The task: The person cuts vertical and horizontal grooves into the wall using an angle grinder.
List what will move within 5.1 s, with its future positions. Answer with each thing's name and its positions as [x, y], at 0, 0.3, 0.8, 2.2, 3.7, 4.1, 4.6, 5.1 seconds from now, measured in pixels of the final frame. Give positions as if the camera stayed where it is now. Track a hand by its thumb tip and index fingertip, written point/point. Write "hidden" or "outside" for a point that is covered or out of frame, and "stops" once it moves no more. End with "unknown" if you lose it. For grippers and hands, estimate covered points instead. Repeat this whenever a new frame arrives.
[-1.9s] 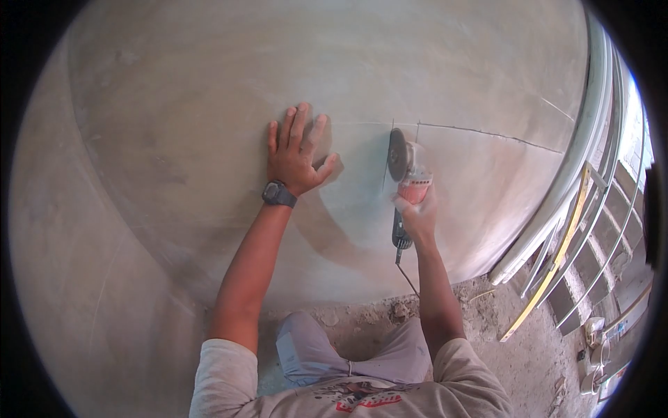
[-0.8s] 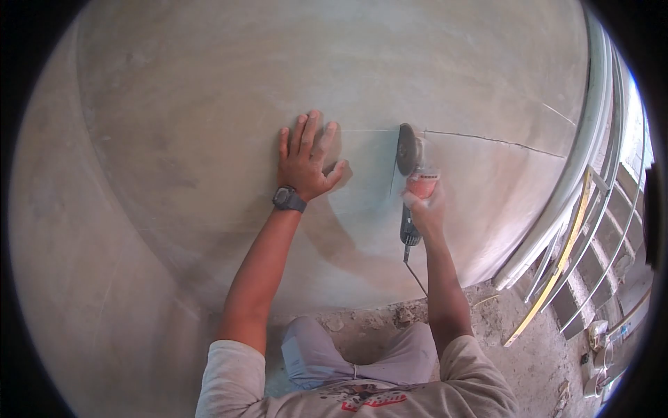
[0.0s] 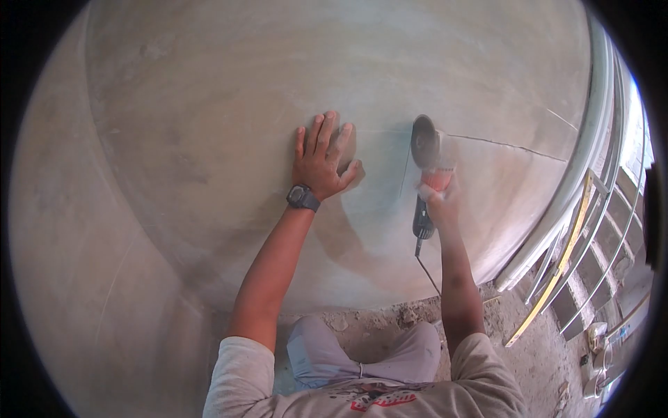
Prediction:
red and black angle grinder: [434, 175] [437, 172] [439, 174] [443, 173] [449, 253] [452, 267] [451, 263] [440, 276]
right hand: [419, 185]/[430, 171] [422, 183]/[431, 168] [424, 183]/[434, 169] [429, 183]/[440, 167] [437, 261]/[446, 246] [442, 271]/[446, 262] [442, 267]/[443, 260] [432, 280]/[430, 277]

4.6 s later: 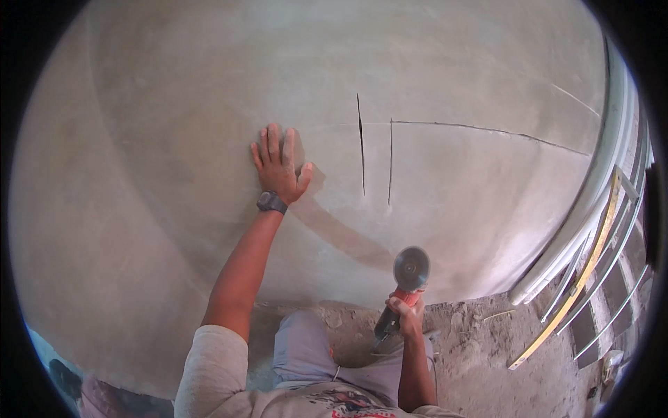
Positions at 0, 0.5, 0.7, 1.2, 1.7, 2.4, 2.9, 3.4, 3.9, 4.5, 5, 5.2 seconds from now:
red and black angle grinder: [406, 295] [395, 306] [387, 306] [362, 275] [356, 265] [360, 263] [355, 278] [368, 261] [378, 264] [390, 250] [386, 250] [384, 248]
right hand: [393, 300]/[400, 290] [384, 310]/[387, 304] [378, 307]/[379, 303] [355, 281]/[346, 280] [348, 268]/[341, 267] [348, 265]/[350, 264] [337, 294]/[357, 281] [355, 277]/[380, 267] [364, 276]/[393, 278] [378, 264]/[399, 252] [373, 258]/[394, 248] [371, 256]/[393, 245]

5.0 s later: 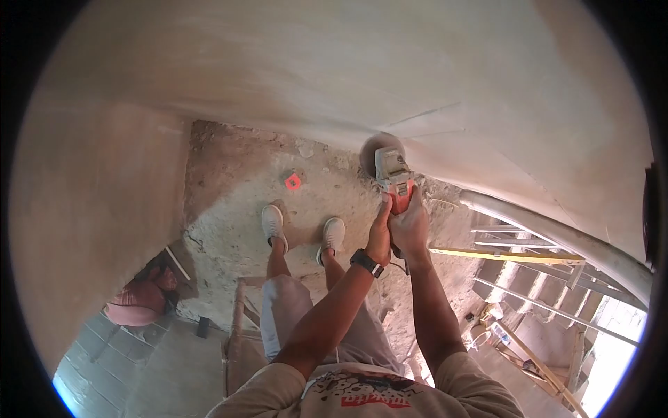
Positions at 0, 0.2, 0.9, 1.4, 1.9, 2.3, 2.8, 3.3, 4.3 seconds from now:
red and black angle grinder: [399, 189] [398, 189] [395, 189] [393, 190] [394, 189] [393, 190] [392, 188] [392, 186] [383, 183]
right hand: [385, 197]/[405, 188] [385, 197]/[406, 188] [382, 199]/[404, 188] [380, 199]/[403, 186] [382, 200]/[404, 185] [381, 199]/[404, 186] [380, 198]/[403, 184] [380, 194]/[401, 182] [371, 192]/[393, 180]

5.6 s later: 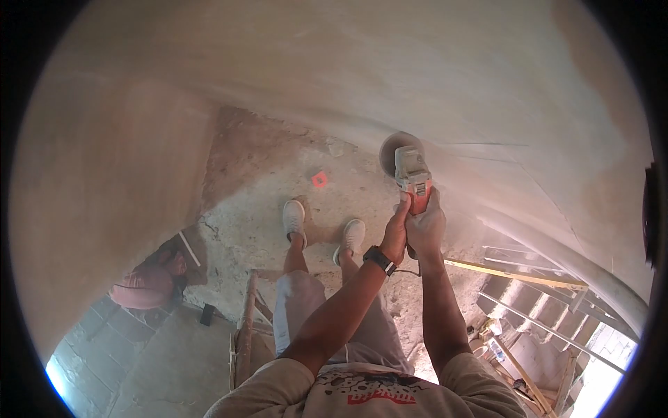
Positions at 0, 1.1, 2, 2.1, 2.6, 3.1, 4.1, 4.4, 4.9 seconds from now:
red and black angle grinder: [416, 189] [407, 184] [400, 178] [400, 178] [393, 175] [387, 171] [377, 166] stops
left hand: [403, 194]/[420, 190] [392, 189]/[413, 188] [385, 183]/[407, 181] [384, 183]/[406, 182] [378, 180]/[401, 179] [371, 176]/[397, 174] [361, 173]/[388, 171] [357, 170]/[384, 170] [355, 170]/[381, 168]
right hand: [404, 197]/[423, 188] [394, 193]/[416, 178] [386, 185]/[409, 175] [386, 185]/[408, 176] [381, 181]/[402, 170] [373, 181]/[400, 165] [363, 176]/[385, 163] [361, 174]/[384, 162] [358, 175]/[383, 160]

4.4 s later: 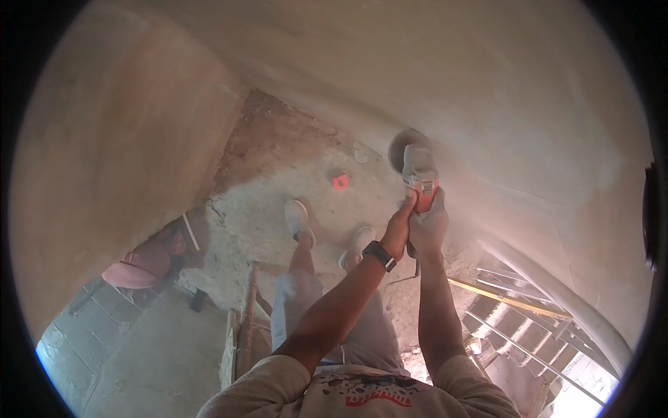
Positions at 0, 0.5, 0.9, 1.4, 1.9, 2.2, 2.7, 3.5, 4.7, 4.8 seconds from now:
red and black angle grinder: [423, 187] [421, 185] [414, 181] [416, 181] [409, 176] [406, 172] [402, 166] [396, 159] [383, 145] [380, 143]
left hand: [410, 190]/[427, 192] [407, 189]/[425, 190] [400, 184]/[419, 186] [402, 184]/[418, 187] [395, 180]/[412, 181] [393, 177]/[411, 178] [386, 172]/[407, 171] [382, 164]/[404, 164] [365, 148]/[394, 151] [364, 148]/[391, 150]
right hand: [411, 194]/[430, 186] [407, 194]/[430, 183] [400, 189]/[422, 177] [402, 188]/[422, 176] [397, 183]/[419, 173] [395, 180]/[416, 172] [390, 175]/[411, 166] [385, 168]/[408, 158] [370, 157]/[394, 146] [368, 155]/[391, 144]

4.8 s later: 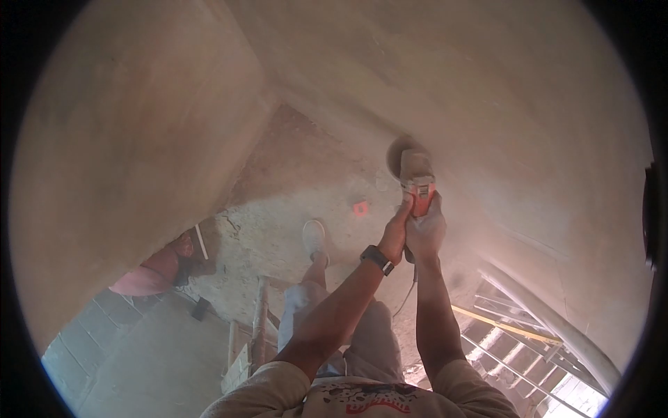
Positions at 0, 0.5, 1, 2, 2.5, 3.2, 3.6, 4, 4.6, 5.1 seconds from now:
red and black angle grinder: [419, 190] [412, 185] [410, 182] [403, 176] [399, 172] [395, 166] [396, 163] [390, 158] [389, 155] [381, 149]
left hand: [406, 195]/[426, 196] [399, 189]/[418, 188] [396, 186]/[416, 187] [390, 180]/[408, 181] [386, 175]/[404, 177] [381, 169]/[400, 169] [381, 168]/[400, 171] [376, 163]/[396, 170] [371, 160]/[392, 166] [364, 156]/[384, 162]
right hand: [408, 201]/[428, 192] [400, 195]/[421, 186] [398, 191]/[418, 185] [388, 185]/[411, 179] [385, 179]/[407, 176] [383, 173]/[403, 171] [383, 171]/[407, 169] [378, 164]/[403, 163] [374, 159]/[398, 162] [365, 156]/[392, 155]

